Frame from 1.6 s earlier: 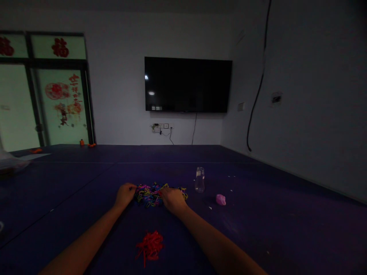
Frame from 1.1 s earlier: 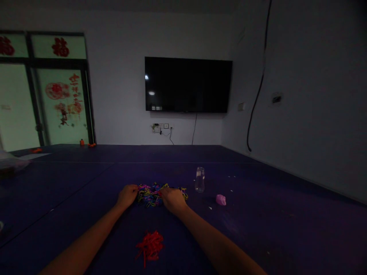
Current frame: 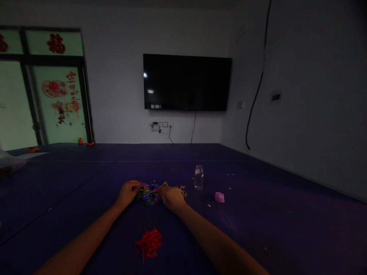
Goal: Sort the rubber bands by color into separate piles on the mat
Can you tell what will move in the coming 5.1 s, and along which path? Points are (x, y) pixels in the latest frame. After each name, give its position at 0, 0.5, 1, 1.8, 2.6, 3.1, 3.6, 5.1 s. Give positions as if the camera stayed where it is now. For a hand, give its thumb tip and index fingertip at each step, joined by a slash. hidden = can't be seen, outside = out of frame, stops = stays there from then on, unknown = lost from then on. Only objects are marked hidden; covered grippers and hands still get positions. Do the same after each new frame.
left hand: (139, 187)/(144, 189) (155, 190)/(157, 186) (157, 190)/(157, 184) (157, 204)/(158, 205) (156, 191)/(156, 195) (149, 184)/(154, 183) (154, 183)/(153, 189) (149, 183)/(149, 185)

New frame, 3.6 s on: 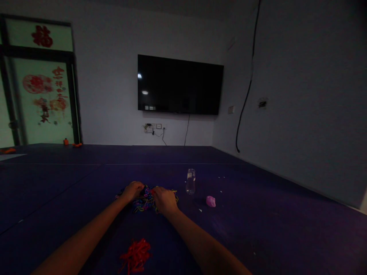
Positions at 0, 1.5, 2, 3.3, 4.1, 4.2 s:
left hand: (145, 187)/(144, 193) (140, 188)/(140, 190) (140, 215)/(142, 217) (134, 227)/(132, 235) (128, 219)/(133, 221) (125, 214)/(129, 215)
right hand: (154, 193)/(153, 195) (153, 193)/(153, 195) (155, 192)/(151, 192) (147, 242)/(135, 233) (152, 237)/(135, 238) (153, 238)/(135, 239)

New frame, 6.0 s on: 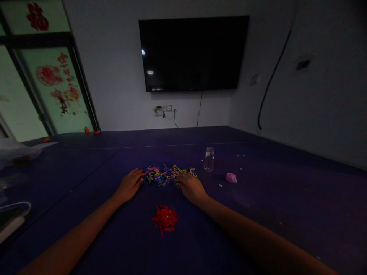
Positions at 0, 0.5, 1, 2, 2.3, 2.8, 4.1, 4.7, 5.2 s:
pile of red rubber bands: (166, 218) (166, 218) (166, 218) (166, 218) (167, 220) (168, 224) (158, 220) (148, 220) (140, 220)
left hand: (142, 178)/(146, 175) (142, 179)/(146, 177) (142, 179)/(147, 177) (163, 204)/(169, 202) (168, 215)/(176, 203) (180, 243)/(186, 214) (152, 192)/(158, 198) (132, 175)/(146, 186) (131, 174)/(145, 187)
right hand: (182, 184)/(173, 183) (182, 185)/(173, 184) (182, 184)/(173, 183) (193, 174)/(189, 166) (193, 174)/(188, 167) (192, 173)/(187, 167) (169, 199)/(163, 187) (134, 222)/(138, 199) (140, 202)/(133, 197)

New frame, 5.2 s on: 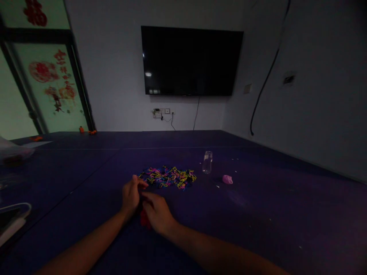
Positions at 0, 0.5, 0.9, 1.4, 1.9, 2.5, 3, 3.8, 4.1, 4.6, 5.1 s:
yellow rubber band: hidden hidden hidden hidden hidden hidden hidden hidden hidden (182, 198) (183, 213)
left hand: (136, 175)/(147, 188) (144, 175)/(160, 191) (145, 177)/(162, 193) (179, 238)/(185, 224) (167, 222)/(175, 217) (188, 226)/(192, 228) (186, 224)/(190, 227) (187, 225)/(189, 231) (187, 225)/(190, 231) (183, 221)/(187, 226) (178, 220)/(182, 217)
right hand: (143, 202)/(136, 198) (160, 187)/(148, 194) (191, 180)/(189, 188) (185, 189)/(181, 193) (187, 189)/(182, 190) (185, 195)/(183, 198) (193, 184)/(189, 183) (186, 192)/(180, 191) (187, 191)/(181, 189) (186, 195)/(182, 201) (186, 209)/(181, 214)

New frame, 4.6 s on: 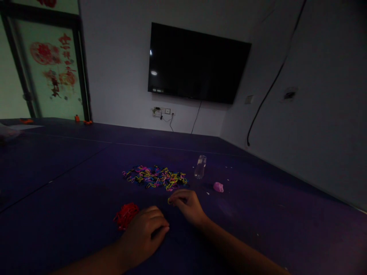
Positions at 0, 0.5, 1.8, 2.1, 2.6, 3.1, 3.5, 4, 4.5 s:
yellow rubber band: (169, 202) (167, 217) (166, 223) stops
left hand: (167, 227)/(170, 232) (161, 224)/(167, 222) (165, 227)/(173, 221) (164, 225)/(171, 222) (163, 224)/(169, 227) (162, 224)/(167, 228) (161, 224)/(168, 225) stops
right hand: (174, 199)/(169, 204) (172, 213)/(165, 218) (173, 198)/(166, 197) (176, 194)/(171, 198) (174, 195)/(170, 186) (170, 201)/(166, 191) (171, 199)/(167, 189) (172, 195)/(166, 187) (169, 202)/(164, 192)

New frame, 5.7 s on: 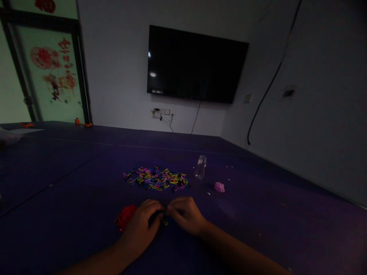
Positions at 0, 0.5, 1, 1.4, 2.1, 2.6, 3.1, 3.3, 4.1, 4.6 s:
yellow rubber band: (165, 213) (164, 222) stops
left hand: (160, 215)/(167, 213) (156, 200)/(161, 195) (148, 184)/(152, 185) (150, 190)/(155, 192) (148, 185)/(151, 186) (154, 189)/(155, 188) (164, 218)/(172, 210) (160, 195)/(164, 190) (143, 183)/(147, 184) (144, 184)/(147, 186)
right hand: (168, 207)/(167, 219) (165, 206)/(168, 218) (168, 197)/(165, 203) (164, 202)/(155, 195) (162, 208)/(155, 210) (163, 209)/(154, 208) (179, 186)/(172, 182) (177, 189)/(169, 185) (177, 191)/(169, 187) (176, 190)/(168, 183)

